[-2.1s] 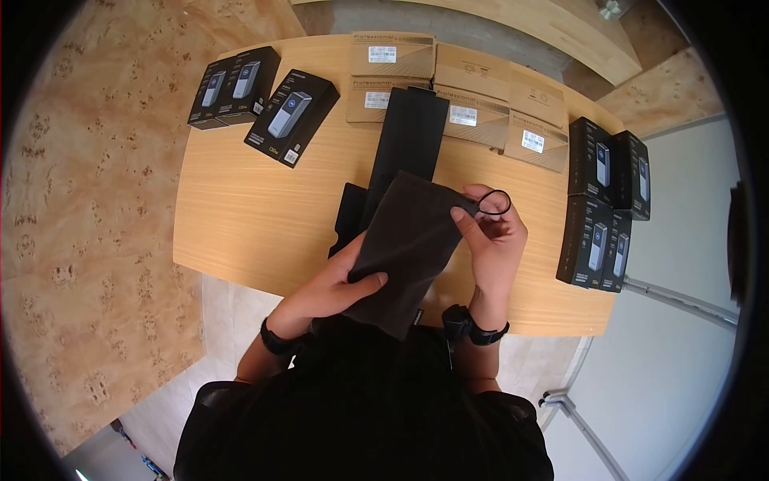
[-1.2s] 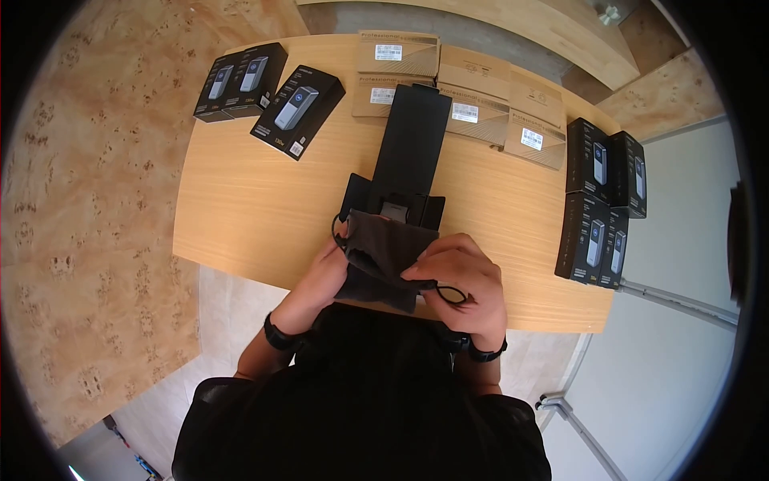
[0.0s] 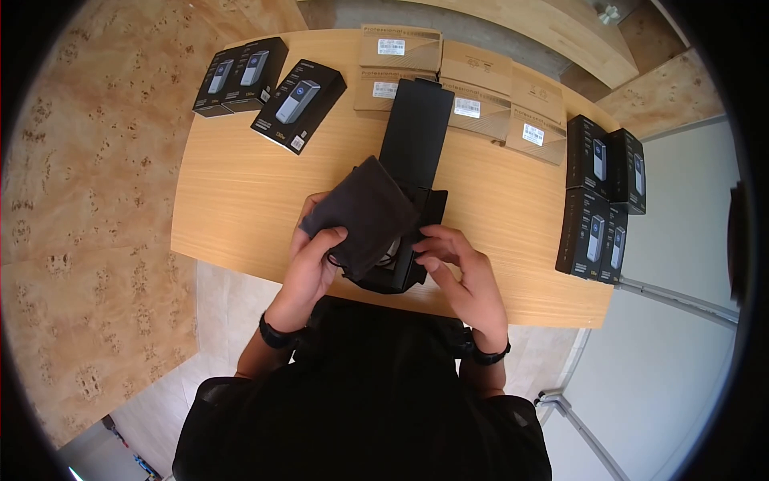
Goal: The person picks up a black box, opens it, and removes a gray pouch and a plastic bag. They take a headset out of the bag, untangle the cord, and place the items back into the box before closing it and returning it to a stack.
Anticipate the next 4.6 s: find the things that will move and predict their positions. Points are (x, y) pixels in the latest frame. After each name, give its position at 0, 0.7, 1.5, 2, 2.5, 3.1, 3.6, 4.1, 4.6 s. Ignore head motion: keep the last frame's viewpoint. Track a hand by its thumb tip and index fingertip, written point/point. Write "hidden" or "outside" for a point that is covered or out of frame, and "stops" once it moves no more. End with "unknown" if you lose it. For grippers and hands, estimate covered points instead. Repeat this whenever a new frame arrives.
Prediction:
gray drawstring pouch: (363, 216) (383, 221) (388, 223) (391, 220) (391, 225) (394, 222) (393, 220) (396, 225) (388, 222)
left hand: (340, 230)/(340, 197) (369, 250)/(357, 208) (406, 265)/(405, 224) (414, 277)/(405, 220) (417, 295)/(401, 225) (414, 296)/(401, 228) (413, 301)/(400, 228) (412, 295)/(404, 231) (405, 297)/(401, 247)
right hand: (427, 261)/(428, 231) (414, 230)/(429, 198) (448, 236)/(457, 223) (422, 246)/(437, 252) (430, 248)/(439, 258) stops

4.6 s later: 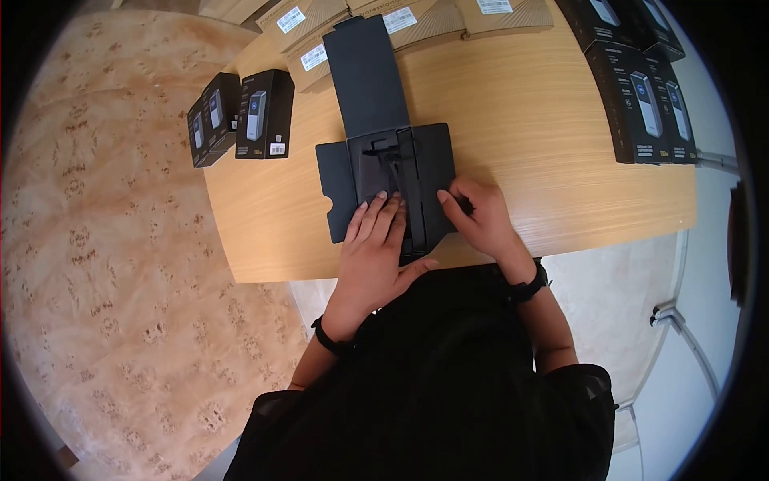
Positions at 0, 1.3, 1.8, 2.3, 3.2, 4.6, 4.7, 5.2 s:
gray drawstring pouch: (380, 183) (387, 191) (398, 201) (387, 190) (376, 195) hidden hidden hidden
left hand: (429, 259)/(403, 205) (386, 208)/(386, 165) (404, 202)/(406, 147) (415, 201)/(395, 161) (363, 224)/(350, 191) (394, 238)/(375, 197) (394, 238)/(375, 198) (396, 252)/(378, 210)
right hand: (442, 194)/(456, 203) (442, 193)/(454, 202) (441, 195)/(453, 203) (441, 195)/(454, 203) (425, 213)/(412, 184) (398, 182)/(406, 102) (398, 181)/(406, 102) (421, 187)/(394, 165)

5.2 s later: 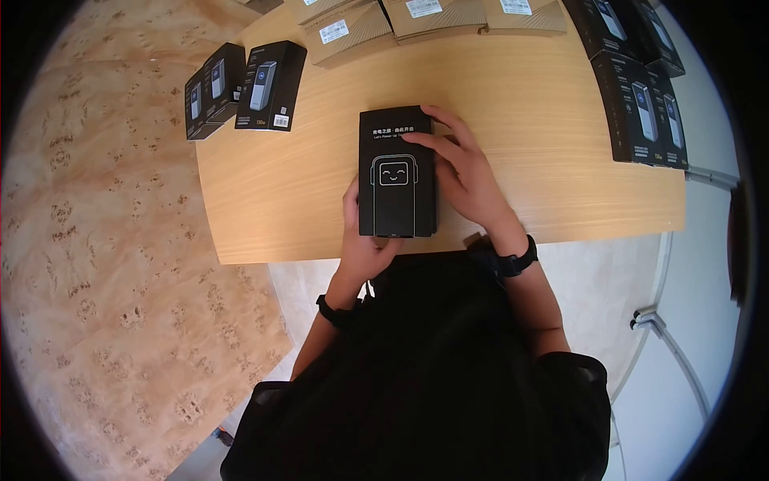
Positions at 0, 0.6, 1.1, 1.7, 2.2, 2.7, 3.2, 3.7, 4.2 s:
black inner box with robot drawing: (398, 172) (400, 171) (399, 170) (402, 169) (408, 150) (405, 145) (398, 153) (404, 166) (408, 202)
black printed box sleeve: (269, 87) (269, 87) (269, 87) (269, 87) (269, 87) (269, 87) (277, 95) (306, 170) (322, 188)
left hand: (401, 230)/(387, 186) (400, 235)/(400, 194) (401, 235)/(406, 201) (410, 231)/(411, 195) (430, 214)/(407, 181) (297, 146)/(278, 125) (292, 138)/(262, 121) (290, 191)/(255, 182) (284, 167)/(273, 165)

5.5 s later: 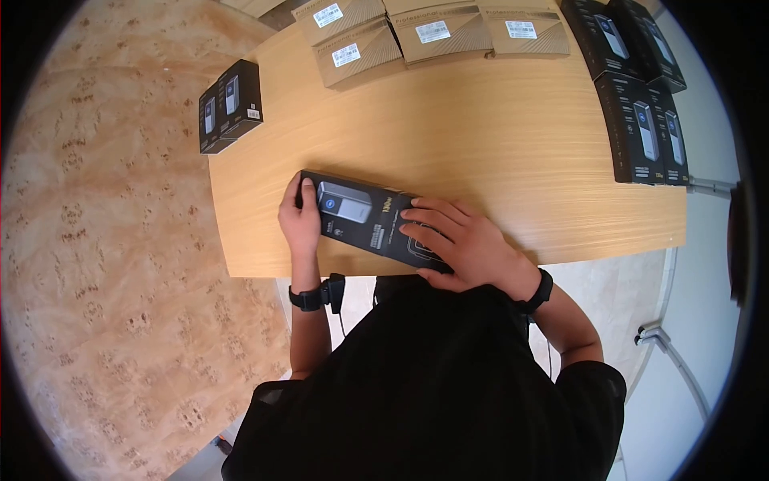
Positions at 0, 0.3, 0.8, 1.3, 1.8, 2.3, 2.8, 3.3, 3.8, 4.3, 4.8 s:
black inner box with robot drawing: (421, 238) (445, 244) hidden hidden hidden hidden hidden hidden hidden hidden hidden
black printed box sleeve: (351, 214) (382, 218) (382, 219) (385, 219) (384, 217) (386, 218) (387, 221) (392, 223) (646, 160) (685, 137) (687, 134)
left hand: (306, 179)/(300, 172) (335, 182)/(324, 175) (344, 181)/(333, 176) (338, 185)/(338, 168) (339, 187)/(339, 168) (340, 188)/(340, 170) (342, 195)/(340, 174) (336, 202)/(339, 178) (381, 202)/(394, 197) stops
right hand: (424, 269)/(411, 232) (438, 263)/(435, 236) (407, 235)/(407, 211) (440, 239)/(453, 236) (426, 240)/(449, 235) (428, 240)/(450, 234) (432, 238)/(452, 234) (431, 267)/(417, 212) (639, 233)/(678, 186) (678, 178)/(705, 161) (677, 174)/(704, 160)

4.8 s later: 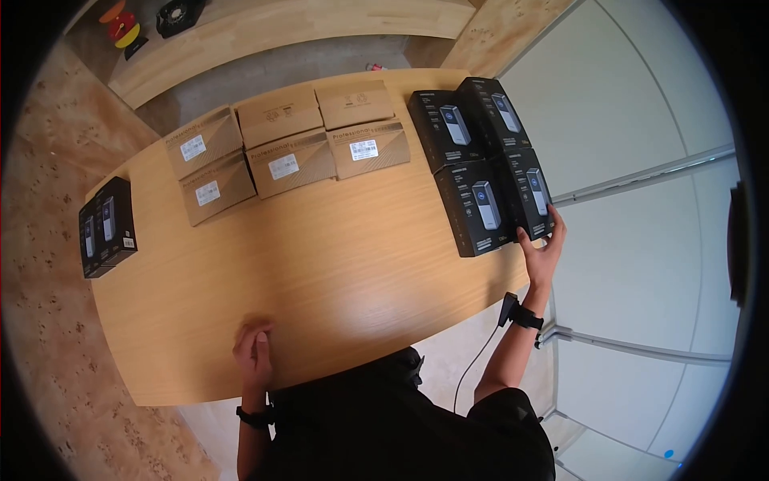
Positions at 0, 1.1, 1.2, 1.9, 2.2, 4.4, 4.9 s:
right hand: (520, 230)/(550, 206) (537, 174)/(556, 158) (522, 163)/(543, 141) (497, 151)/(529, 132) (497, 150)/(533, 132) (435, 285)/(445, 264) (402, 428)/(432, 414)

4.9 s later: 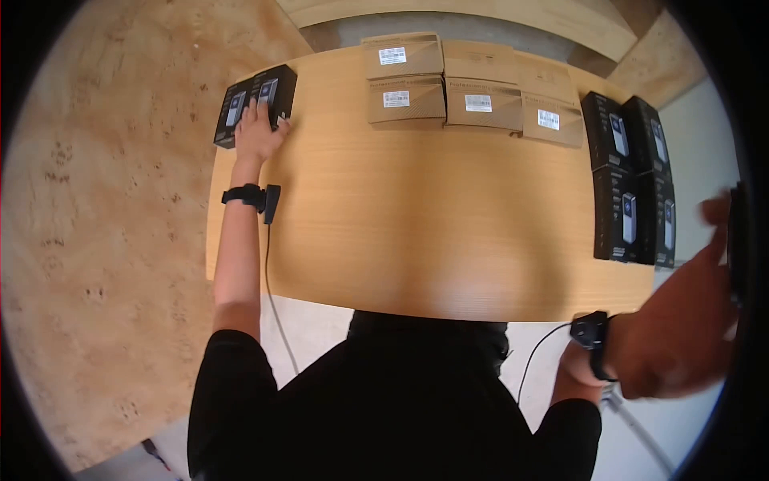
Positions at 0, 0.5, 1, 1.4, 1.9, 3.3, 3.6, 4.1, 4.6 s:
black printed box sleeve: (273, 96) (280, 116) (307, 162) (329, 190) (342, 217) (315, 214) (297, 208) stops
black inner box with robot drawing: hidden hidden hidden hidden hidden (475, 231) (452, 231) (425, 246) (415, 250)
left hand: (285, 123)/(260, 99) (312, 157)/(279, 125) (344, 214)/(309, 177) (369, 243)/(336, 203) (393, 295)/(394, 241) (295, 210)/(277, 182) (326, 205)/(318, 181) (408, 272)/(388, 260) (384, 260)/(386, 230)
right hand: (620, 301)/(680, 239) (656, 274)/(705, 211) (631, 329)/(677, 290) (609, 403)/(656, 396) (454, 272)/(463, 235) (486, 289)/(529, 238) (476, 266)/(493, 245) (455, 264)/(462, 264) (480, 256)/(457, 246)

